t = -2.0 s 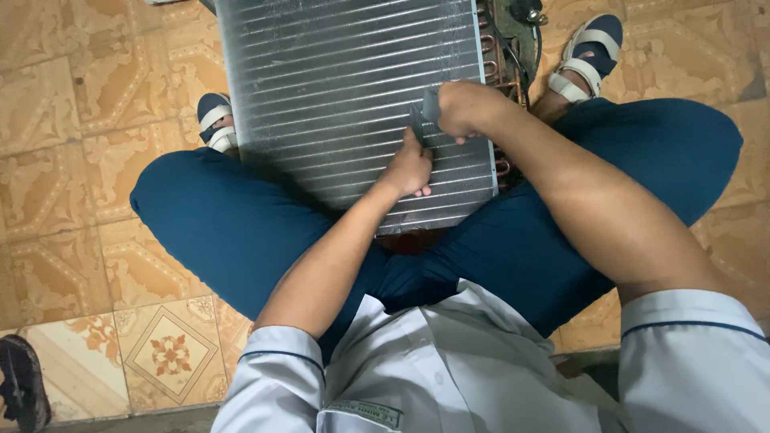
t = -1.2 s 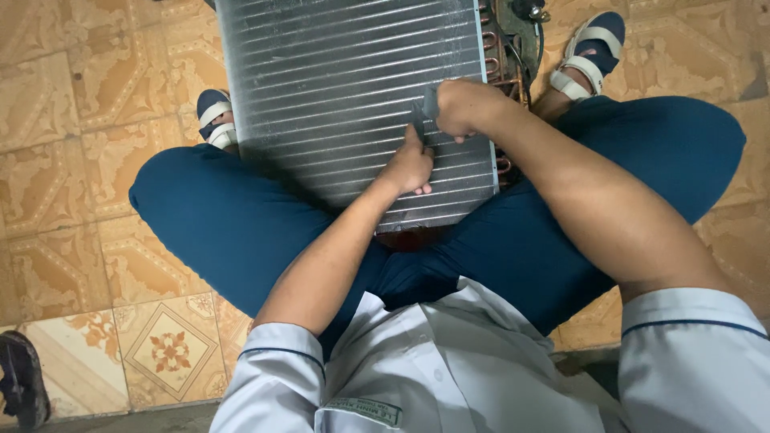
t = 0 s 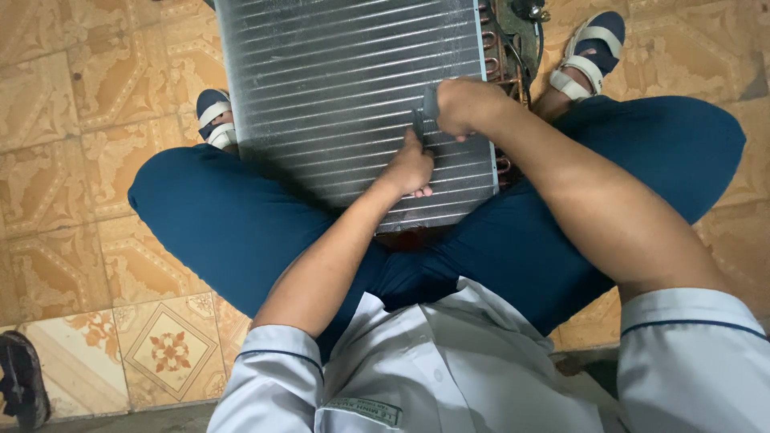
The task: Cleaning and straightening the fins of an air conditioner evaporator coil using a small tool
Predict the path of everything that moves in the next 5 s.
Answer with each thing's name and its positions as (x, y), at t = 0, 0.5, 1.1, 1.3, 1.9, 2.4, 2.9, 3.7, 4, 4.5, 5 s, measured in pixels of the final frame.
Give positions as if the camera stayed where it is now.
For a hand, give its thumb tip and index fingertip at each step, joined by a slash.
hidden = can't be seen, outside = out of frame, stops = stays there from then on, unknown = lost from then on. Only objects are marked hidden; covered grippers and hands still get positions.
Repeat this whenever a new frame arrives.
right hand: (457, 129)/(461, 139) (452, 127)/(458, 137) (449, 129)/(454, 140) (445, 128)/(452, 140) (446, 122)/(452, 138) (446, 127)/(454, 140) (450, 121)/(455, 135) (447, 127)/(453, 141) (446, 129)/(452, 143) (443, 131)/(451, 148) (429, 137)/(451, 149)

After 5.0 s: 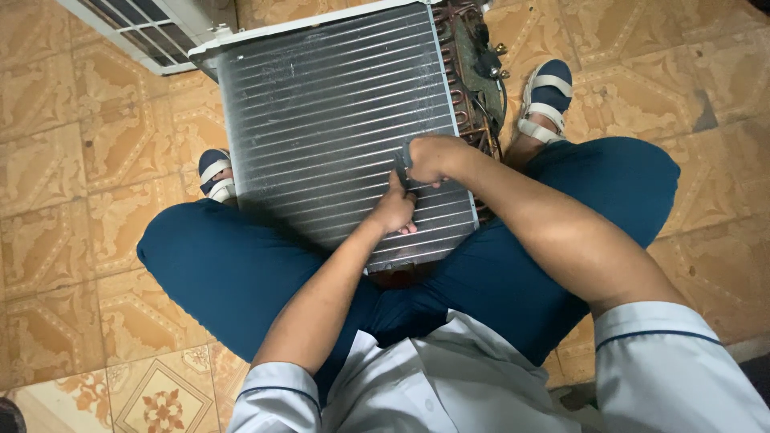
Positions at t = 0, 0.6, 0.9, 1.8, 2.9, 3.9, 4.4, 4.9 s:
right hand: (412, 174)/(432, 185) (416, 174)/(432, 186) (422, 171)/(434, 183) (433, 165)/(437, 176) stops

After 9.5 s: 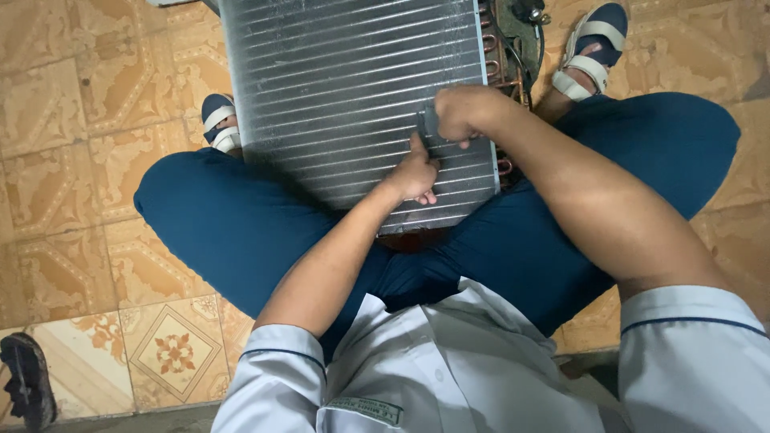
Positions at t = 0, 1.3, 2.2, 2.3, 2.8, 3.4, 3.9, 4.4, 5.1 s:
right hand: (457, 131)/(464, 143) (460, 130)/(463, 144) (459, 134)/(462, 145) (458, 136)/(461, 143) (456, 115)/(461, 132) (451, 132)/(458, 145) (445, 136)/(453, 146) (458, 125)/(463, 137) (455, 133)/(462, 141)

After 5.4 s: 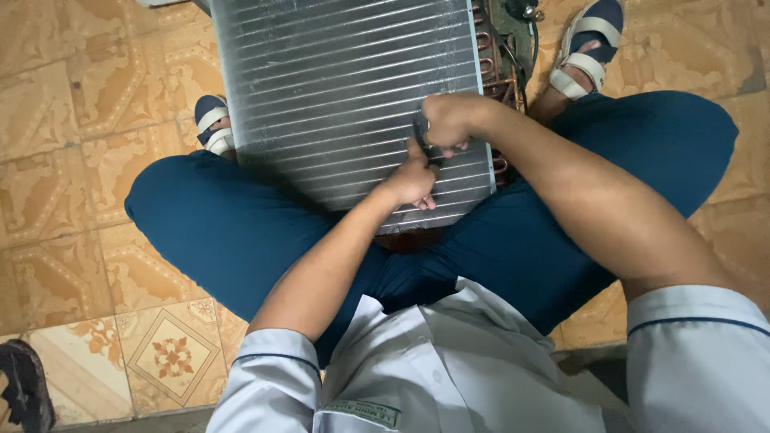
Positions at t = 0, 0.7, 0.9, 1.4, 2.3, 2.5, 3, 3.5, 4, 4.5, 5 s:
wide gray metal scraper: (422, 125) (442, 88) (441, 91) (433, 100) (448, 98) (449, 80) (520, 19) (484, 121) (455, 127) (450, 129) (448, 113)
narrow dark blade tool: (420, 140) (415, 131) (409, 124) (411, 121) (429, 135) (420, 167) (370, 110) (393, 131) (399, 131) (400, 130) (415, 127)
left hand: (433, 168)/(411, 143) (414, 165)/(414, 137) (414, 156)/(409, 124) (415, 152)/(408, 119) (411, 180)/(410, 138) (416, 186)/(415, 164) (352, 160)/(348, 122) (377, 168)/(377, 136) (387, 162)/(389, 130) (387, 162)/(388, 128) (405, 159)/(399, 128)
right hand: (440, 139)/(443, 142) (483, 119)/(478, 114) (481, 121)/(476, 119) (472, 125)/(471, 123) (472, 110)/(474, 116) (469, 101)/(483, 115) (544, 56)/(549, 44) (499, 146)/(500, 109) (470, 147)/(483, 130) (482, 133)/(483, 127) (476, 118)/(483, 116)

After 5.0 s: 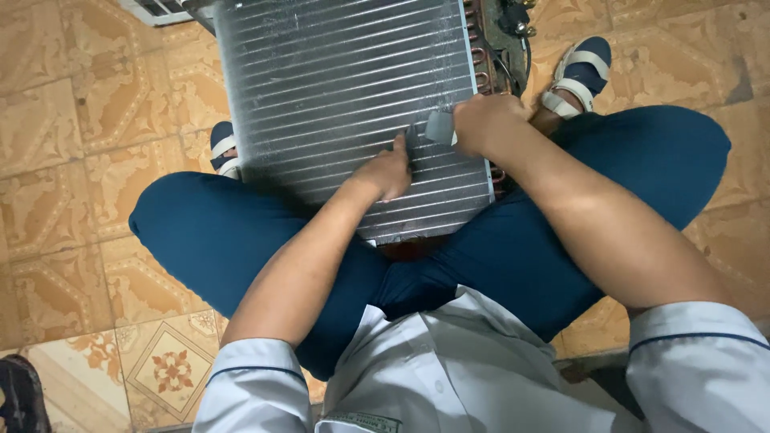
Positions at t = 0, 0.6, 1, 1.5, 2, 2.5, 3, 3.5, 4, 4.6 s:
right hand: (469, 132)/(475, 130) (466, 132)/(470, 134) (466, 125)/(468, 132) (464, 133)/(466, 132) (462, 131)/(464, 131) (460, 133)/(463, 137) (452, 143)/(452, 143) (454, 135)/(454, 139) (453, 132)/(454, 139) (449, 140)/(452, 136)

